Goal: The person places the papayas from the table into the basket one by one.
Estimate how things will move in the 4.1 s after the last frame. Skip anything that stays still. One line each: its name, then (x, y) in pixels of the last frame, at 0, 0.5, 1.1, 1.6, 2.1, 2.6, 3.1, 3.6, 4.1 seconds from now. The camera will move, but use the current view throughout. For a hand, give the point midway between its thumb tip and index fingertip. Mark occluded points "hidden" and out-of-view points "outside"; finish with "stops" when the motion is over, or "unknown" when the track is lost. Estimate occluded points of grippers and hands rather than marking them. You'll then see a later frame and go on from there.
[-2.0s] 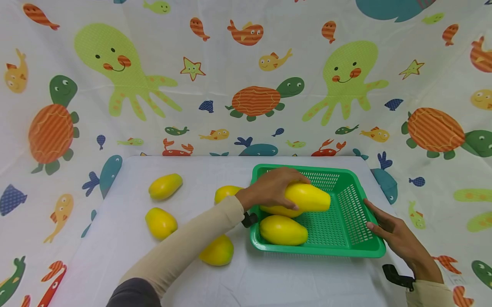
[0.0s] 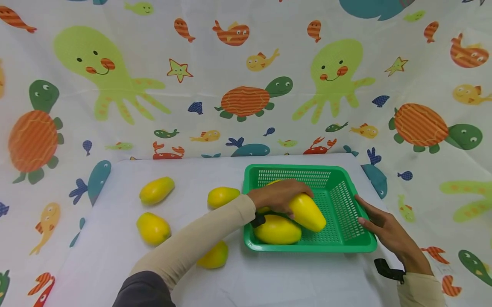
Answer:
left hand: (300, 209) (301, 214) (301, 215) (300, 216) (302, 217) (302, 217) (302, 216) (302, 208) (295, 200)

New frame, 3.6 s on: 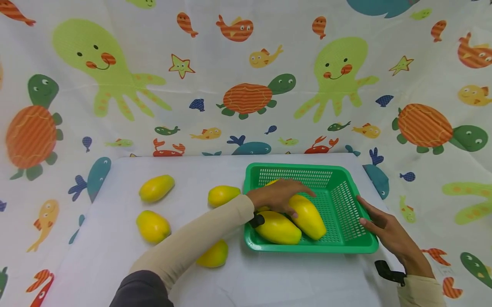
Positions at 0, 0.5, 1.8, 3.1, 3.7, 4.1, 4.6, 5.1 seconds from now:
small yellow papaya: (224, 196) (224, 196) (224, 196) (224, 196) (224, 196) (226, 195) (226, 191) (228, 176)
left hand: (303, 208) (297, 199) (250, 180) (231, 186) (230, 192) (228, 193) (226, 188) (228, 175)

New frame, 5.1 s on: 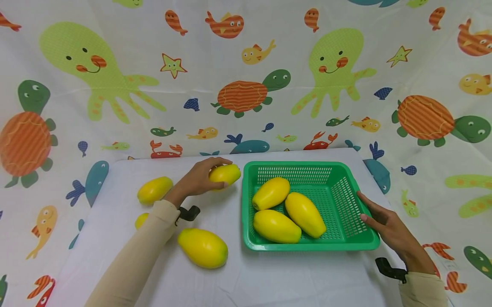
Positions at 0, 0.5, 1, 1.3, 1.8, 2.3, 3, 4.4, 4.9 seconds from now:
small yellow papaya: (224, 176) (238, 167) (254, 165) (266, 166) (284, 169) (291, 174) (301, 177) (307, 181) (310, 183)
left hand: (225, 174) (239, 166) (256, 165) (267, 166) (284, 169) (292, 174) (300, 177) (306, 181) (307, 181)

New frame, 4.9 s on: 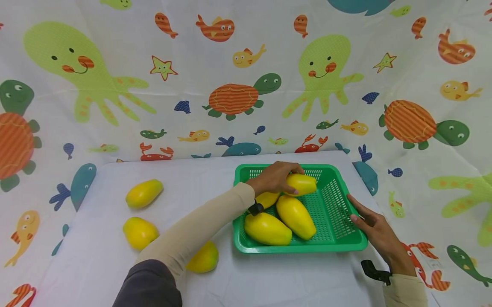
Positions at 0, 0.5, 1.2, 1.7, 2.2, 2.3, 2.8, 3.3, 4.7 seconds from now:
small yellow papaya: (301, 185) (300, 186) (301, 188) (301, 189) (301, 190) (301, 190) (300, 192) (300, 193) (304, 195)
left hand: (298, 183) (296, 184) (297, 187) (297, 188) (297, 189) (297, 189) (297, 191) (296, 192) (288, 177)

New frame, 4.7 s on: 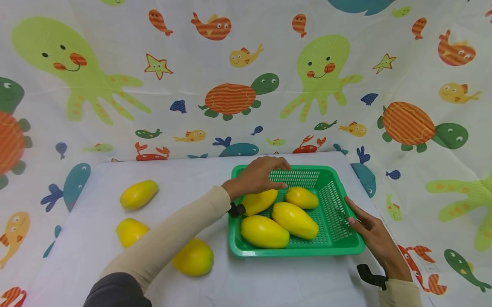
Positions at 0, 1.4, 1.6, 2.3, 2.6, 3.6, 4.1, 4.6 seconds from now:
left hand: (285, 179) (205, 160) (195, 161) (173, 168) (164, 171) (145, 179) (143, 184) (145, 188)

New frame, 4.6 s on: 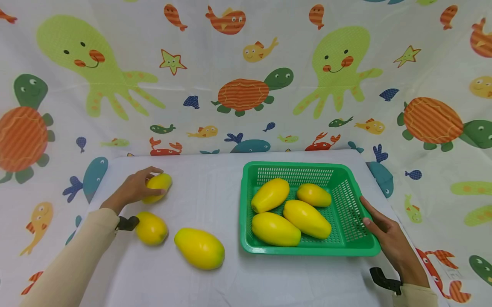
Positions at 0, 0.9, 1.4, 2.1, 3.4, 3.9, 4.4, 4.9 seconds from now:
medium yellow papaya: (156, 188) (161, 182) (179, 173) (217, 174) (281, 194) (299, 198) (315, 202) (326, 205)
left hand: (158, 183) (160, 181) (177, 172) (215, 172) (276, 192) (294, 196) (311, 202) (320, 204)

